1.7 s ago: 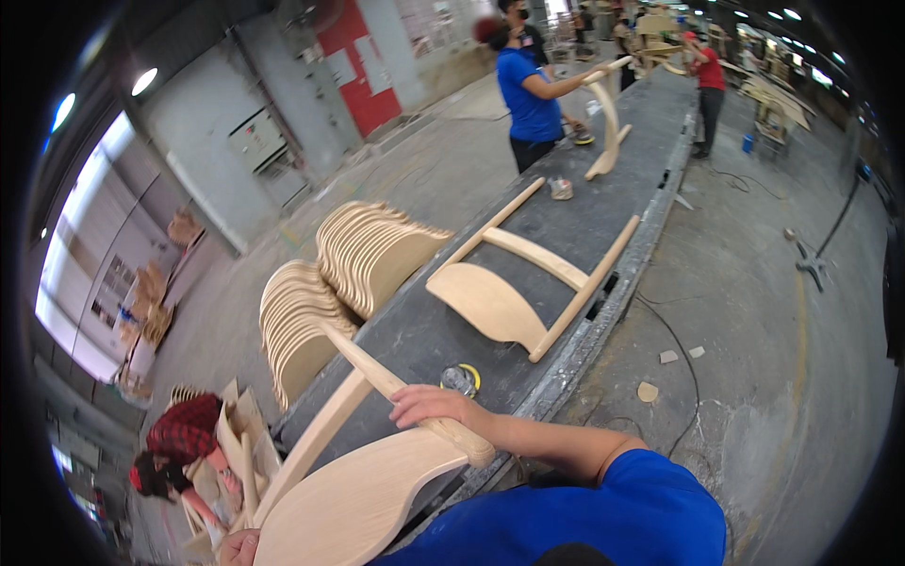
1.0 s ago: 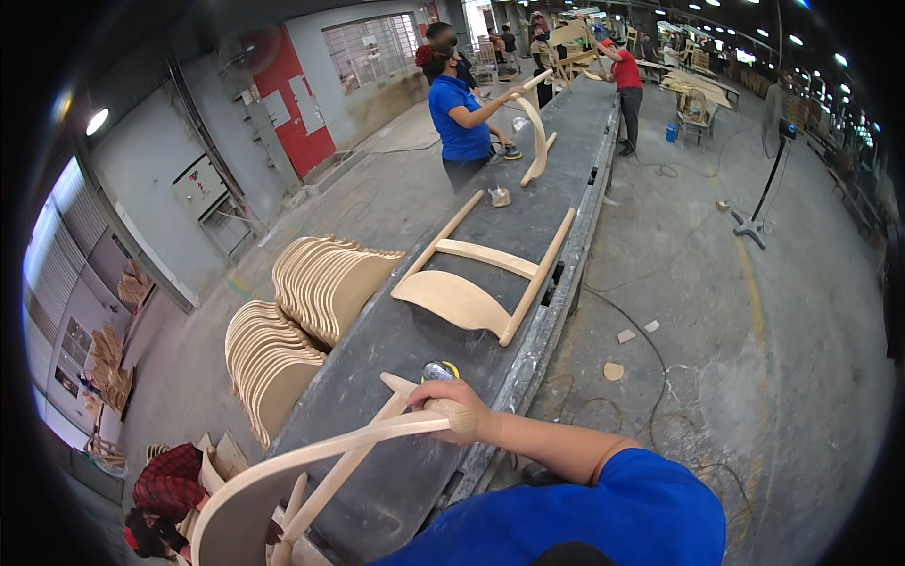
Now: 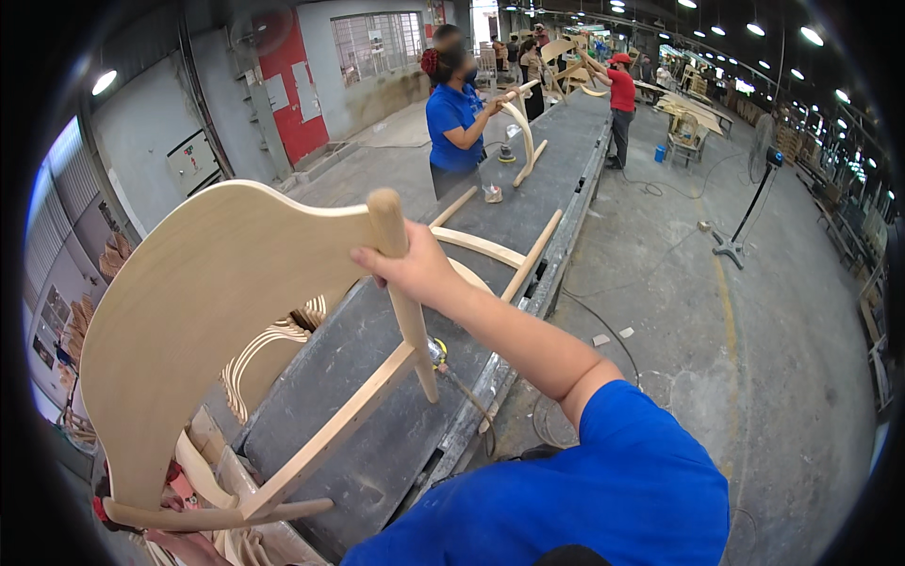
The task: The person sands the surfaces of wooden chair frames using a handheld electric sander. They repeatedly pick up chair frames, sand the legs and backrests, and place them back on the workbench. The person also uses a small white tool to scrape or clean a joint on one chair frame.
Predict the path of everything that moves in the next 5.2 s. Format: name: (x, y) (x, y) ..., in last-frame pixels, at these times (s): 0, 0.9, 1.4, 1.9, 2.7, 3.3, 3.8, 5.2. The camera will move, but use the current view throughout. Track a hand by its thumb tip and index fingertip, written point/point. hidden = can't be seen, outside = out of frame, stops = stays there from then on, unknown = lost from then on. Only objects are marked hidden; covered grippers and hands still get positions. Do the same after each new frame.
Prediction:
wooden chair back frame: (219, 311) (216, 301) (196, 319) (198, 322) (193, 308) (204, 283) (222, 285) (387, 358)
orbital sander with yellow pad: (436, 352) (436, 352) (436, 352) (436, 352) (436, 352) (439, 336) (458, 345) hidden
left hand: (142, 526)/(151, 500) (152, 515)/(146, 491) (147, 507)/(155, 472) (146, 499)/(168, 468) (190, 494)/(199, 495) (184, 500)/(193, 505) (219, 508)/(227, 511) (417, 510)/(395, 514)
right hand: (352, 258)/(363, 250) (352, 223)/(366, 215) (372, 226)/(387, 207) (388, 236)/(396, 223) (348, 253)/(348, 232) (443, 348)/(440, 320) (462, 351)/(450, 326) (455, 237)/(275, 214)

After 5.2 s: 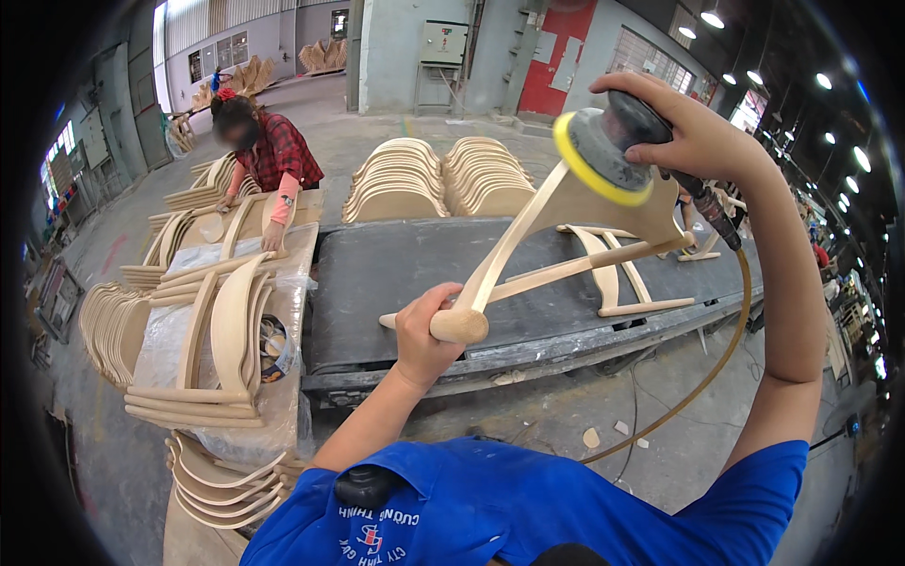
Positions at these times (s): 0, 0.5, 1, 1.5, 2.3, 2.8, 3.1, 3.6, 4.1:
wooden chair back frame: (559, 198) (533, 233) (581, 196) (517, 115) (457, 108) (470, 115) (487, 119) (421, 92) (523, 118)
orbital sander with yellow pad: (615, 149) (615, 185) (678, 170) (639, 274) (547, 310) (569, 263) stops
left hand: (467, 308)/(459, 289) (476, 314)/(469, 294) (477, 291)/(465, 273) (419, 154)/(408, 156) (365, 162)/(356, 164) (296, 207)/(296, 214) (333, 273)/(327, 285) (374, 230)/(362, 230) (541, 205)/(539, 189)
right hand: (644, 155)/(597, 89) (659, 204)/(605, 131) (700, 164)/(686, 107) (640, 301)/(650, 262) (546, 322)/(552, 299) (595, 235)/(589, 228) (583, 202)/(578, 193) (525, 156)/(535, 150) (524, 173)/(529, 158)

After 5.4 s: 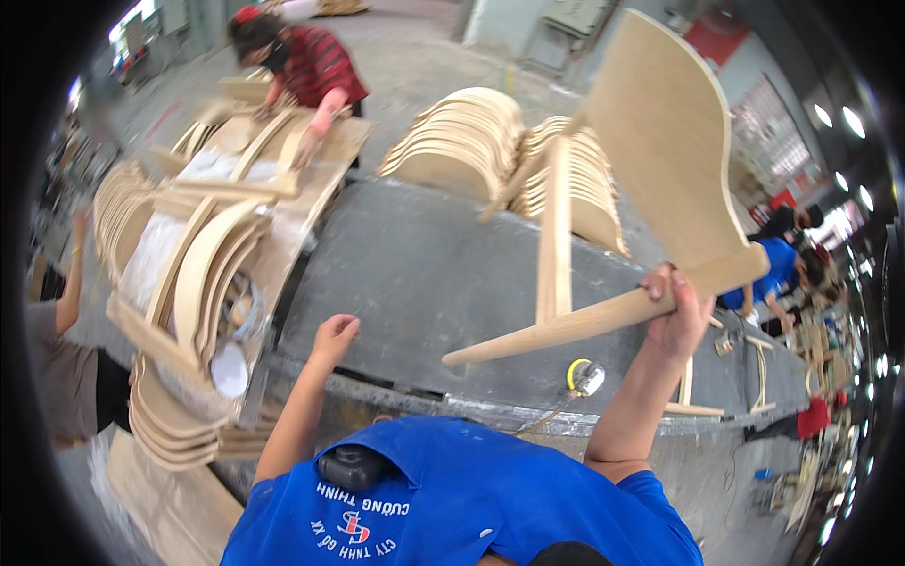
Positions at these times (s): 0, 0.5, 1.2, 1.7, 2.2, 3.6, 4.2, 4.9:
wooden chair back frame: (658, 163) (629, 150) (630, 148) (671, 147) (717, 185) (588, 307) (542, 322) (539, 314)
left hand: (357, 323)/(358, 323) (434, 229)/(435, 225) (490, 222)/(494, 212) (511, 264)/(508, 247) (527, 295)/(525, 275) (454, 256)/(461, 268) (435, 278)/(426, 277) (377, 375)/(374, 347)
right hand: (676, 277)/(680, 254) (693, 320)/(692, 277) (717, 334)/(710, 296) (727, 303)/(718, 276) (723, 303)/(712, 277) (579, 392)/(576, 388) (517, 387)/(511, 387) (606, 376)/(629, 370)

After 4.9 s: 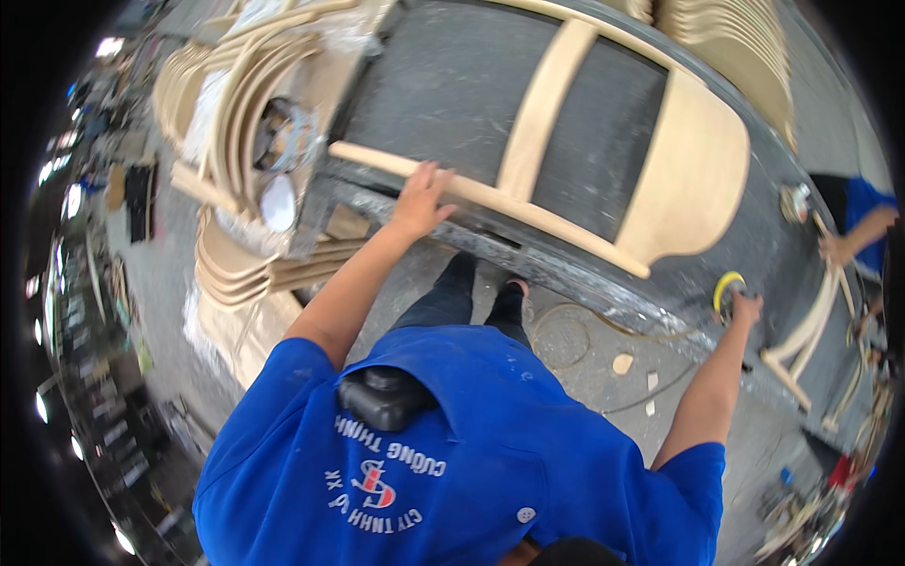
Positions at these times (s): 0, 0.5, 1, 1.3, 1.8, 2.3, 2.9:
wooden chair back frame: (686, 177) (686, 169) (686, 169) (686, 169) (690, 158) (705, 149) (717, 141)
orbital sander with yellow pad: (731, 296) (662, 332) (520, 125) (511, 140) (525, 136) (553, 81) (600, 42)
left hand: (451, 206)/(451, 170) (312, 210)/(285, 218) (303, 209)/(282, 216) (307, 201)/(286, 202) (464, 154)/(460, 141) (478, 171)/(473, 161) (485, 182)/(482, 170)
right hand: (733, 288)/(758, 296) (672, 348)/(694, 309) (560, 159)/(549, 115) (549, 179)/(541, 136) (555, 196)/(552, 152) (584, 136)/(589, 98) (622, 73)/(632, 47)

